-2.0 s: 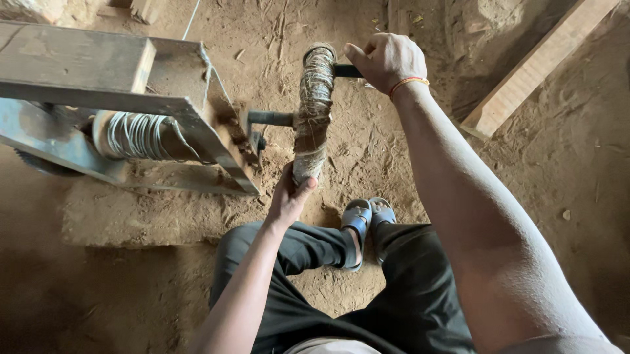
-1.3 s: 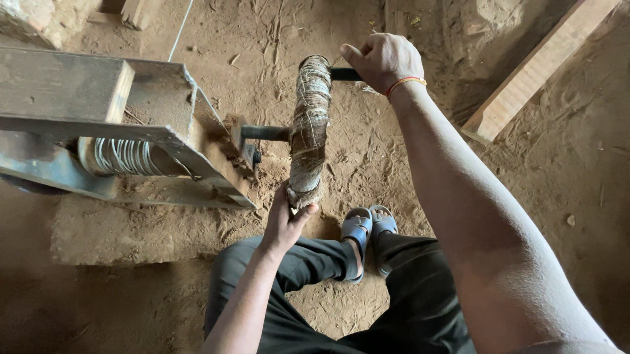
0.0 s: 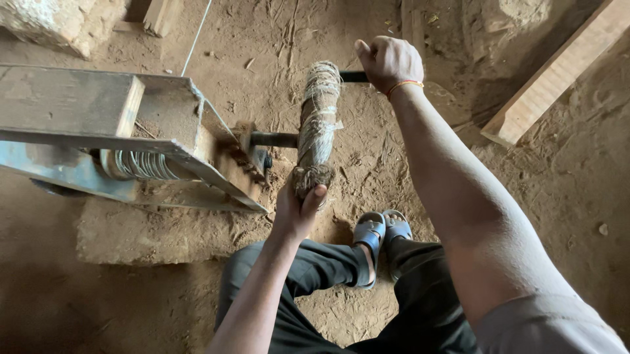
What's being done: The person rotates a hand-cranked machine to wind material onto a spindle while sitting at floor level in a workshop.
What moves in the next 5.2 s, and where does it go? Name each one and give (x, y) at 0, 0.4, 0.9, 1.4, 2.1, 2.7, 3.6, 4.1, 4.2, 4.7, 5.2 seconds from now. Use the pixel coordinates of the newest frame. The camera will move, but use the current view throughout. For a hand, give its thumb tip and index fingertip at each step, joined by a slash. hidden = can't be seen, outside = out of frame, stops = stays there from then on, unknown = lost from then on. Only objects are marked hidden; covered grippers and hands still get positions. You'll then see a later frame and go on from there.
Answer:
left hand: (323, 185)/(316, 178) (320, 180)/(316, 178) (307, 204)/(312, 180) (313, 181)/(317, 172) (348, 159)/(294, 108) (333, 135)/(297, 84) (328, 125)/(291, 83) (326, 122)/(297, 88) (326, 118)/(295, 81) (324, 105)/(296, 68) (323, 107)/(294, 69)
right hand: (358, 42)/(375, 63) (354, 56)/(369, 66) (347, 75)/(364, 70) (348, 83)/(361, 83) (346, 87)/(357, 91) (346, 95)/(356, 88) (313, 179)/(303, 178) (319, 175)/(306, 179) (318, 175)/(308, 179) (323, 169)/(305, 182) (307, 202)/(300, 182)

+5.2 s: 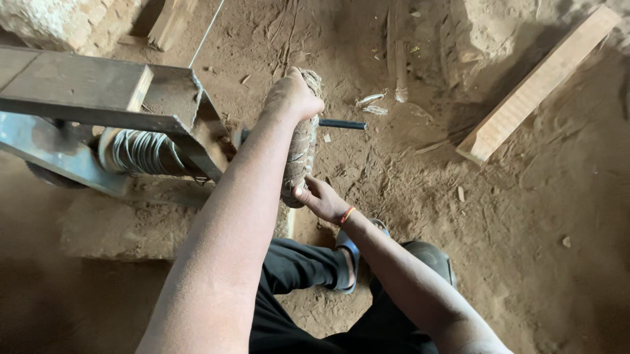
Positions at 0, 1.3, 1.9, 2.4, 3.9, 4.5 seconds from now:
left hand: (312, 108)/(288, 76) (311, 108)/(288, 75) (314, 103)/(297, 82) (317, 100)/(308, 97) stops
right hand: (296, 191)/(292, 177) (294, 190)/(296, 184) (293, 181)/(294, 174) (296, 167)/(294, 176) (330, 160)/(343, 147) (328, 169)/(340, 158)

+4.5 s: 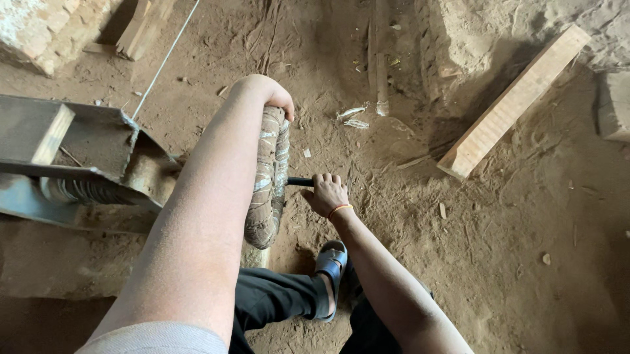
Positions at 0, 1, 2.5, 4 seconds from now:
left hand: (289, 120)/(275, 121) (271, 161)/(251, 108) (270, 131)/(256, 101) (278, 119)/(263, 91)
right hand: (302, 193)/(316, 181) (300, 191)/(316, 176) (293, 211)/(314, 202) (285, 214)/(311, 222)

